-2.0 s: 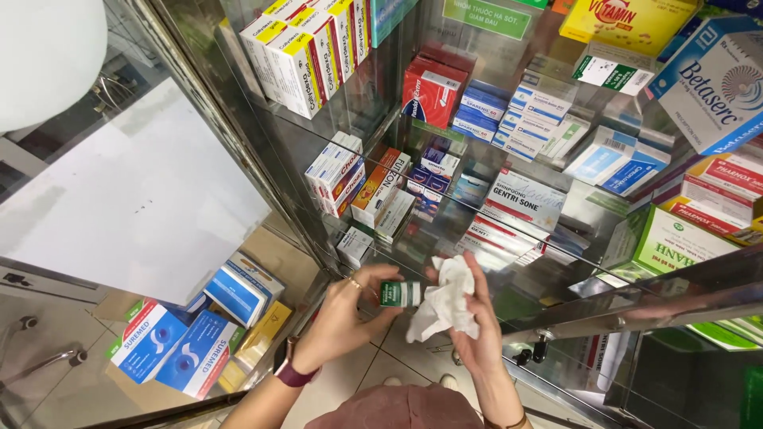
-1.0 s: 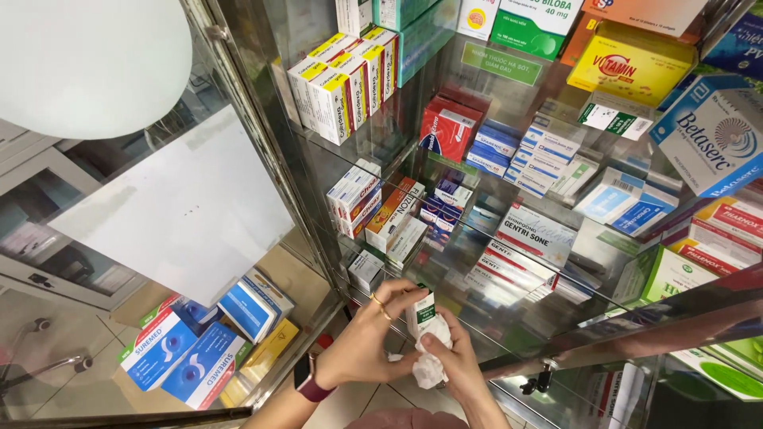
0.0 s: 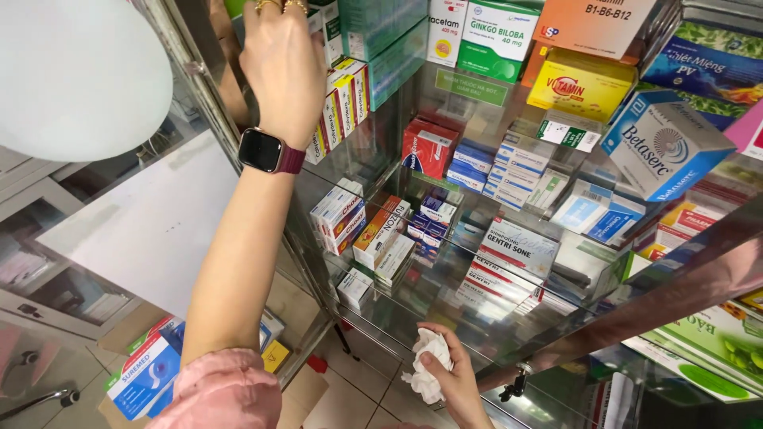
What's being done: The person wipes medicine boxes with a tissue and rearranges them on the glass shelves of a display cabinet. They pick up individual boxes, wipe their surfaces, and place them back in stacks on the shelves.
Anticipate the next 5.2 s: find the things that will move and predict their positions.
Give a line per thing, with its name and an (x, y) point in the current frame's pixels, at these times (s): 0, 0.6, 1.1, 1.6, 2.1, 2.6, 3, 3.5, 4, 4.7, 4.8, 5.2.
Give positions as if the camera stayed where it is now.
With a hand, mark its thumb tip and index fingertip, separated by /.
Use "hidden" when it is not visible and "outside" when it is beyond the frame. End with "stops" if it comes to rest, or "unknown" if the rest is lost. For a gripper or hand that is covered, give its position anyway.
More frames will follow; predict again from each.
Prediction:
crumpled white tissue: (429, 363) (425, 371) (421, 374) (426, 367) (441, 308) (426, 327) (416, 318) (437, 314) (416, 330) (427, 359) (430, 354) (417, 362)
small white and green medicine box: (569, 133) (569, 133) (591, 142) (383, 276) (376, 403) (397, 372) (400, 361) (395, 324) (404, 345) (402, 326) (396, 317) (292, 24)
left hand: (310, 38)/(300, 9) (380, 42)/(371, 13) (566, 137)/(592, 118) (394, 300)/(406, 259) (365, 422)/(394, 371) (385, 405)/(401, 317) (398, 395)/(406, 310) (399, 352)/(403, 307) (403, 360)/(405, 312) (404, 335)/(406, 310) (393, 321)/(394, 295) (295, 46)/(283, 29)
right hand: (421, 353)/(423, 327) (420, 358)/(421, 333) (417, 371)/(414, 343) (438, 339)/(438, 329) (484, 293)/(470, 267) (424, 327)/(441, 295) (434, 321)/(439, 300) (432, 316)/(443, 293) (408, 331)/(413, 296) (428, 344)/(421, 329) (433, 342)/(424, 325) (421, 352)/(409, 335)

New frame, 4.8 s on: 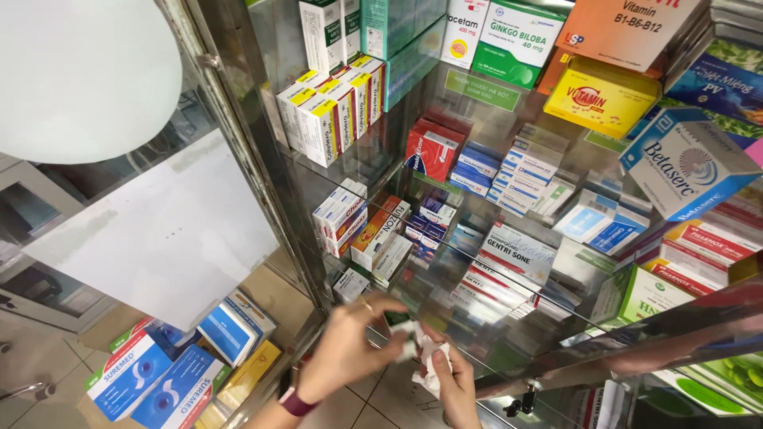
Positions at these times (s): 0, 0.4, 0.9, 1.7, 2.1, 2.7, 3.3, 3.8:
crumpled white tissue: (430, 365) (418, 373) (426, 377) (417, 375) (413, 391) (448, 390) (440, 339) (415, 342)
small white and green medicine box: (403, 330) (312, 19) (301, 35) (302, 43) stops
blue and white Betaserc box: (688, 163) (688, 163) (688, 163) (688, 163) (704, 171) (544, 186) (403, 346) (392, 365)
left hand: (400, 334)/(402, 308) (314, 44)/(303, 25) (291, 37)/(294, 12) (385, 44)/outside (617, 149)/(650, 138) (528, 222)/(530, 155) (405, 381)/(385, 322) (396, 384)/(388, 335)
right hand: (434, 353)/(424, 334) (422, 363)/(409, 345) (429, 363)/(416, 350) (421, 363)/(408, 351) (414, 379)/(401, 368) (442, 387)/(440, 364) (399, 358)/(393, 325) (410, 329)/(391, 321)

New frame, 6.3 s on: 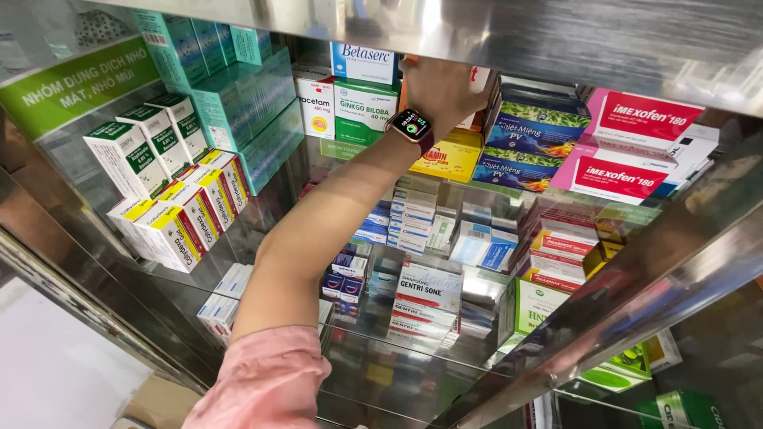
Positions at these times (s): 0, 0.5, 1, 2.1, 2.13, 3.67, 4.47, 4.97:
crumpled white tissue: hidden hidden (737, 310) (297, 206) (290, 214) hidden (432, 380) (452, 386)
left hand: (490, 90)/(464, 67) (479, 89)/(462, 44) (405, 148)/(388, 105) outside outside outside (416, 395)/(427, 366) (440, 391)/(448, 348)

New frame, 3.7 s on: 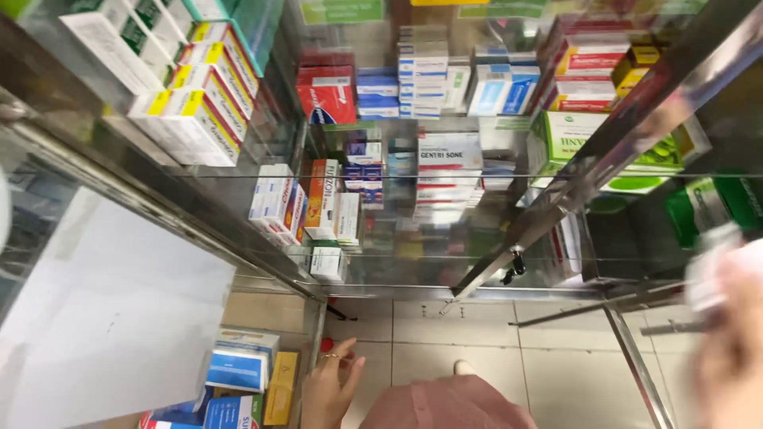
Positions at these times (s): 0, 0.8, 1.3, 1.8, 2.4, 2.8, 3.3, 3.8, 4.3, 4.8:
crumpled white tissue: hidden (463, 237) (483, 237) (490, 222) (472, 180) (319, 136) (358, 144) (421, 242) (421, 248) (408, 211)
left hand: (363, 359)/(353, 339) (451, 253)/(456, 227) (473, 244)/(474, 206) (462, 225)/(473, 199) (455, 187)/(450, 167) (327, 150)/(313, 132) (365, 161)/(353, 139) (411, 262)/(429, 237) (407, 266)/(426, 240) (399, 226)/(401, 202)

